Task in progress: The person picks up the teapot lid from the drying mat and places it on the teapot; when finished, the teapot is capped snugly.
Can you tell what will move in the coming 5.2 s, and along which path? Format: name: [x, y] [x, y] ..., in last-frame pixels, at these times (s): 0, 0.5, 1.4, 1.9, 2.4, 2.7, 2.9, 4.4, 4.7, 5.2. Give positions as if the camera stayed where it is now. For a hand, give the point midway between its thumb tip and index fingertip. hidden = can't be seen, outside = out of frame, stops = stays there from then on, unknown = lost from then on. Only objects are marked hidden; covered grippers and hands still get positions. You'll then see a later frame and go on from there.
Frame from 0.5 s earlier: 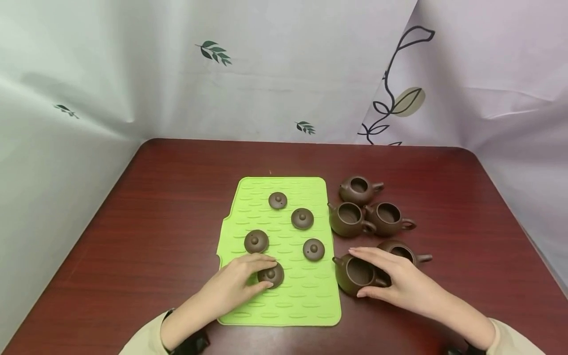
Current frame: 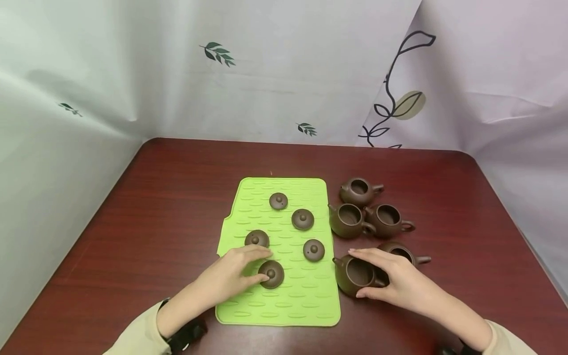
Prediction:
brown clay teapot lid: [257, 241] [255, 236] [256, 236] [260, 232] [289, 234] [312, 243] [326, 250] [361, 270] stops
left hand: [265, 269] [256, 245] [252, 237] [256, 232] [287, 239] [311, 248] [327, 256] [363, 275] [348, 276] [296, 277]
right hand: [351, 277] [350, 278] [351, 278] [351, 279] [351, 279] [351, 279] [351, 278] [353, 275] [356, 274] [394, 261]

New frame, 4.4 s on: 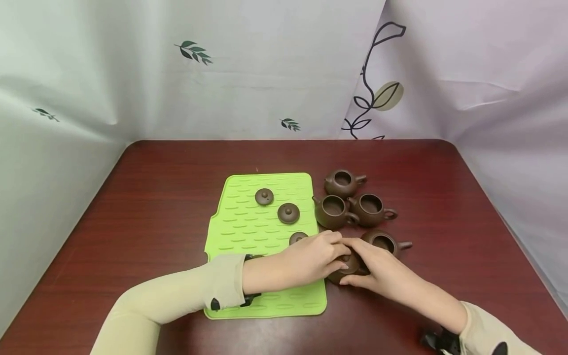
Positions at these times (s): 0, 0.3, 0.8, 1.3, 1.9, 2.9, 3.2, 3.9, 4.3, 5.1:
brown clay teapot lid: [299, 241] [299, 241] [299, 241] [299, 241] [301, 242] [308, 231] [318, 219] [363, 227] [380, 238] [385, 244]
left hand: [346, 264] [331, 265] [280, 269] [288, 260] [299, 246] [300, 230] [314, 219] [361, 228] [379, 238] [384, 245]
right hand: [337, 264] [338, 263] [376, 248] [383, 250] stops

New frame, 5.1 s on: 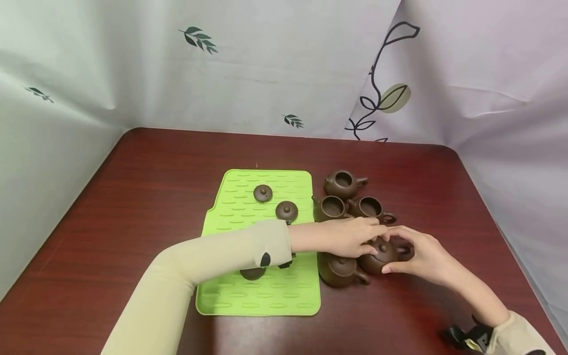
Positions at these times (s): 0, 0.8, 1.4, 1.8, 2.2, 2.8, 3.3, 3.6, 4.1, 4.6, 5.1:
brown clay teapot lid: [253, 269] [253, 269] [253, 269] [251, 268] [254, 269] [268, 252] [297, 227] [318, 214] [355, 206] [371, 205] [373, 208]
left hand: [381, 250] [293, 240] [253, 269] [251, 271] [254, 271] [267, 254] [297, 226] [319, 213] [356, 205] [375, 203] [379, 203]
right hand: [381, 256] [363, 209] stops

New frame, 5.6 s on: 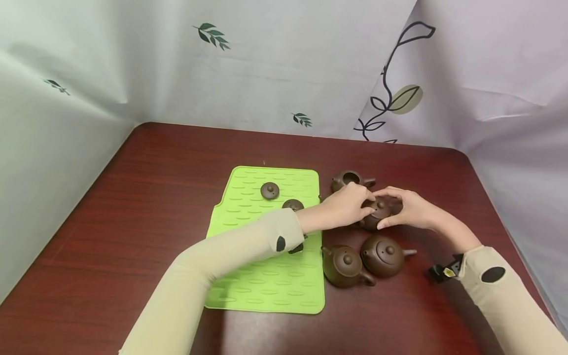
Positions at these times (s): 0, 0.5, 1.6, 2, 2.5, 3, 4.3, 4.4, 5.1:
brown clay teapot lid: [293, 207] [293, 207] [292, 210] [293, 211] [304, 208] [323, 208] [341, 206] stops
left hand: [375, 206] [358, 208] [291, 211] [295, 211] [304, 208] [324, 206] [340, 207] [339, 208] [290, 194]
right hand: [372, 212] [372, 201] [332, 215] [332, 215] [331, 215] [332, 215] [332, 215] [332, 216] [354, 175]

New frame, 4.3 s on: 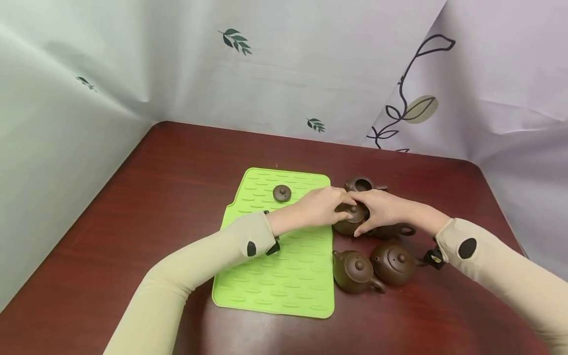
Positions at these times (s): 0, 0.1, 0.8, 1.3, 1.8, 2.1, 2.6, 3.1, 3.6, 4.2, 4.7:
small brown clay teapot lid: [281, 193] [281, 193] [281, 193] [281, 193] [282, 193] [283, 193] [291, 187] [324, 176] [356, 178] [366, 185] [366, 186]
left hand: [352, 212] [351, 214] [303, 197] [281, 192] [281, 194] [280, 192] [288, 186] [323, 173] [355, 176] [368, 181] [367, 182]
right hand: [344, 221] [344, 221] [367, 182] [363, 186] stops

